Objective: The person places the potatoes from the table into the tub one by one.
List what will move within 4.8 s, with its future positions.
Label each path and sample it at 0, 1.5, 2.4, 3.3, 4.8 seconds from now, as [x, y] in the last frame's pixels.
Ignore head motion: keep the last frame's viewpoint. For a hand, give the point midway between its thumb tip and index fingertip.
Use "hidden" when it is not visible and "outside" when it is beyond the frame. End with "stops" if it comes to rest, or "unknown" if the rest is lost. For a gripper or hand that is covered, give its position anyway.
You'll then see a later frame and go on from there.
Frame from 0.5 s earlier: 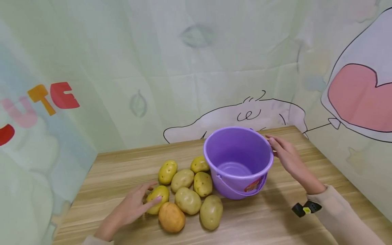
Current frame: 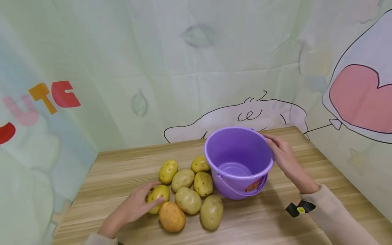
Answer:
yellow potato: [157, 199] [153, 195] [153, 183] [164, 171] [201, 145]
left hand: [157, 188] [151, 185] [151, 172] [162, 160] [197, 137]

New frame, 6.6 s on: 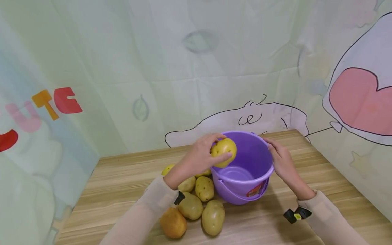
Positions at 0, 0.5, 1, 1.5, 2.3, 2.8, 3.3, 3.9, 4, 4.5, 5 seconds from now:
yellow potato: [224, 152] [239, 175] stops
left hand: [221, 145] [222, 146] [220, 148] [214, 147] [196, 158] [187, 168] [178, 183] [174, 199] [174, 202] [174, 212] [174, 217]

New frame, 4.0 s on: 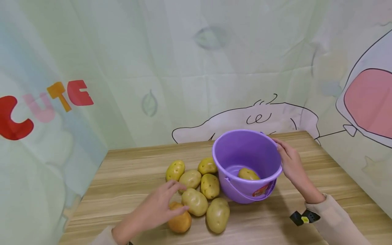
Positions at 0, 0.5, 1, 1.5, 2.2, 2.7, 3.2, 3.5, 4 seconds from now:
orange potato: [179, 218] [179, 218] [179, 217] [179, 217] [177, 213] [178, 205] [184, 194] [188, 188] [196, 176]
left hand: [181, 197] [179, 206] [180, 212] [179, 212] [176, 208] [177, 199] [180, 189] [183, 183] [190, 171]

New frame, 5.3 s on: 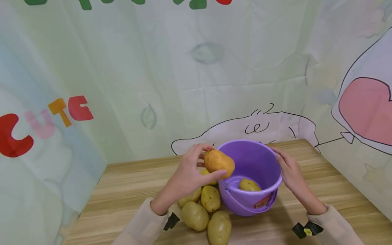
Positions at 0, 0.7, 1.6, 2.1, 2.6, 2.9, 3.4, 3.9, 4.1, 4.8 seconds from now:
orange potato: [219, 164] [224, 160] [233, 162] [230, 182] stops
left hand: [213, 160] [218, 156] [228, 161] [227, 158] [218, 156] [209, 152] [198, 151] [186, 156] [182, 159] [174, 169]

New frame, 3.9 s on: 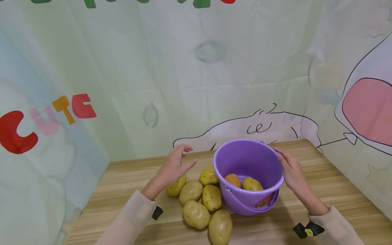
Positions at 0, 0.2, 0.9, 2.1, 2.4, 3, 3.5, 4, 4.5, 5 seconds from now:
yellow potato: [176, 185] [176, 185] [176, 185] [178, 183] [178, 182] [176, 180] [177, 175] [180, 170] [187, 165] [193, 161]
left hand: [188, 155] [184, 157] [176, 168] [176, 174] [176, 175] [174, 172] [175, 168] [179, 163] [187, 157] [193, 153]

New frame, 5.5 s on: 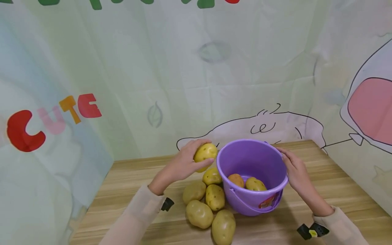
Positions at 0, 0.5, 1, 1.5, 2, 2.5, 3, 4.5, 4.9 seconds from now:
yellow potato: [205, 157] [214, 155] [222, 154] [231, 156] [241, 159] [244, 162] [245, 171] [257, 183] [257, 183]
left hand: [205, 150] [214, 150] [224, 150] [232, 152] [241, 156] [245, 160] [244, 160] [225, 155] [218, 153]

